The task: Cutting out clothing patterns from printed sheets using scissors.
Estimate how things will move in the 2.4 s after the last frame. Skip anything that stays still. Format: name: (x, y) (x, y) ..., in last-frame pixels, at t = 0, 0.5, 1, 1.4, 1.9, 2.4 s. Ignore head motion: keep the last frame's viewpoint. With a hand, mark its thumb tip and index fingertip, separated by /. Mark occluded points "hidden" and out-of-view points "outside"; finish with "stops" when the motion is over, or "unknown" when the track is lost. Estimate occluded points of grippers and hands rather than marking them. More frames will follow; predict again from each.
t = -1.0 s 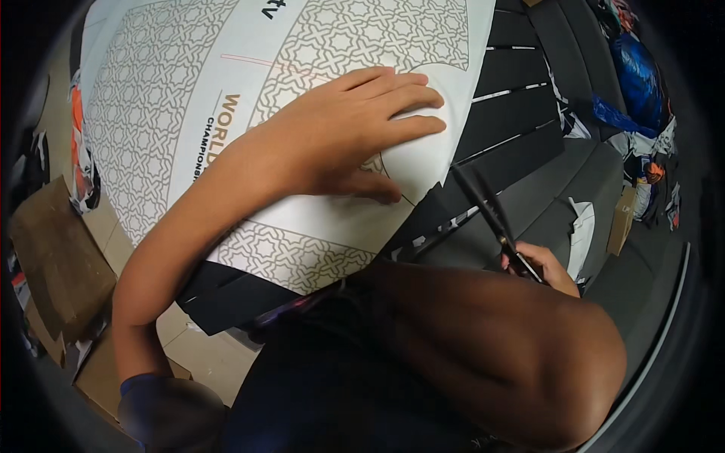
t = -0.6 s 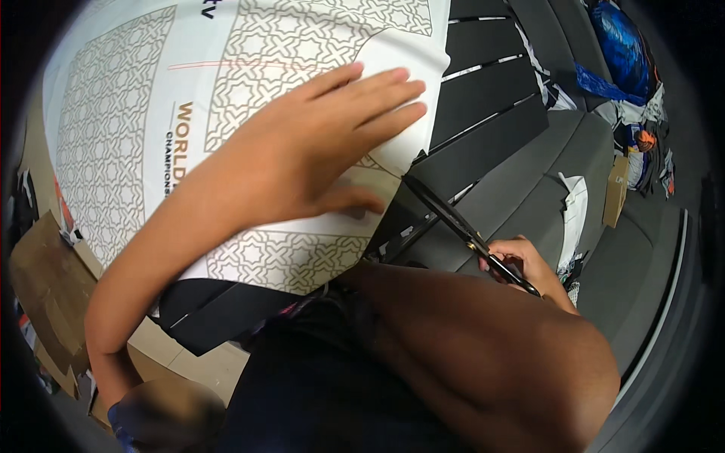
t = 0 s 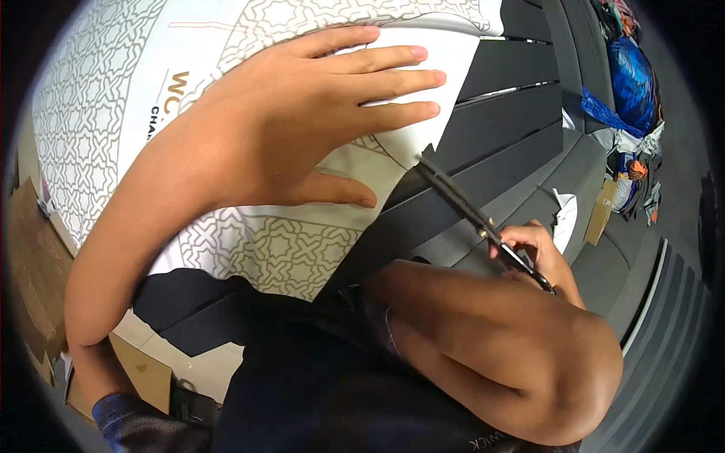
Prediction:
large black tailor's scissors: (487, 230) (516, 129) (474, 5) (462, 3) (465, 2) outside
left hand: (340, 182)/(440, 99) (364, 191)/(435, 107) (464, 227)/(493, 162) (455, 214)/(486, 158) (444, 209)/(484, 166) (416, 187)/(439, 154)
right hand: (467, 339)/(462, 312) (502, 187)/(513, 166) (483, 84)/(502, 51) (487, 85)/(492, 38) (486, 80)/(499, 32) (457, 42)/(475, 13)

